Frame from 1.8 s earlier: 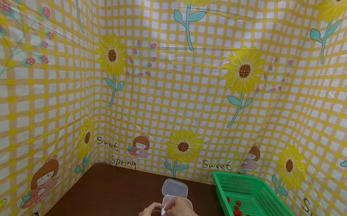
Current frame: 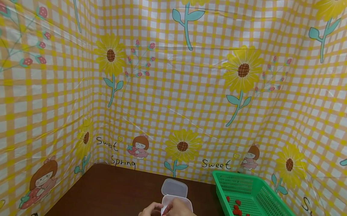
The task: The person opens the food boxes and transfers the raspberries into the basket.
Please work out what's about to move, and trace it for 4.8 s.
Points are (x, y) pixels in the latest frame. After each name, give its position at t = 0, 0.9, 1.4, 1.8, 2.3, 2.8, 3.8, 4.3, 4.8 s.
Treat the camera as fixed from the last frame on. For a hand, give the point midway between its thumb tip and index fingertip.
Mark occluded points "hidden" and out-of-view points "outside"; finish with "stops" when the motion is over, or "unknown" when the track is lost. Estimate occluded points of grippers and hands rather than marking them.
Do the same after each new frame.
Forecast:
red raspberry: hidden (177, 197) (189, 186) (201, 181) (215, 180) (229, 184) (243, 210) stops

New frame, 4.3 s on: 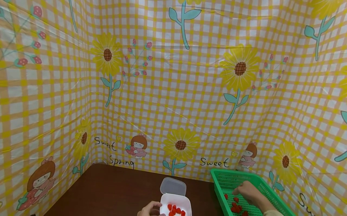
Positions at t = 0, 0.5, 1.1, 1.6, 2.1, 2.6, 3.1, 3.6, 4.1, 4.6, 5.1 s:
right hand: (246, 191) (225, 182) (205, 186) (194, 199) (189, 208) (188, 207) (187, 205) (189, 207) (192, 214) (180, 215) (177, 214)

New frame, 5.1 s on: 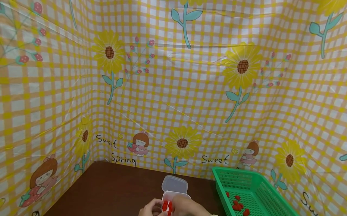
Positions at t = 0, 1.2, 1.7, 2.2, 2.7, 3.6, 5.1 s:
red raspberry: hidden hidden hidden hidden hidden (184, 192) (221, 178)
right hand: (179, 211) (180, 206) (181, 206) (180, 206) (183, 205) (193, 192) (229, 176)

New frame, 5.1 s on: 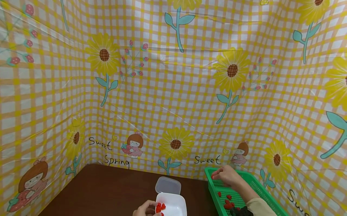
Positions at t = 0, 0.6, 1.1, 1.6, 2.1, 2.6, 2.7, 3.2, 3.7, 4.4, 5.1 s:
red raspberry: (213, 177) (223, 184) (229, 195) hidden hidden hidden hidden hidden hidden hidden hidden
right hand: (220, 175) (232, 184) (239, 191) unknown

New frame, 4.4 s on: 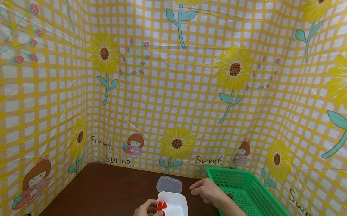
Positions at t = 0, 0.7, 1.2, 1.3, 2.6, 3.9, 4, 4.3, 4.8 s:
right hand: (200, 189) (187, 192) (180, 195) (179, 195) (175, 202) stops

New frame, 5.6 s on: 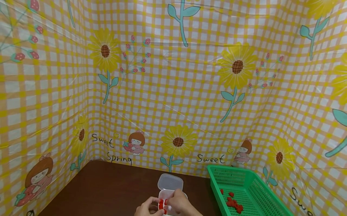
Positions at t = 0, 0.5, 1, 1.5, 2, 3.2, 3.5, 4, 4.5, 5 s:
red raspberry: (166, 202) (168, 198) (172, 194) (175, 192) (177, 189) (189, 181) (198, 178) (214, 176) (224, 178) (232, 183)
right hand: (178, 202) (178, 198) (181, 194) (184, 191) (185, 188) (198, 179) (207, 176) (222, 174) (232, 176) (242, 183)

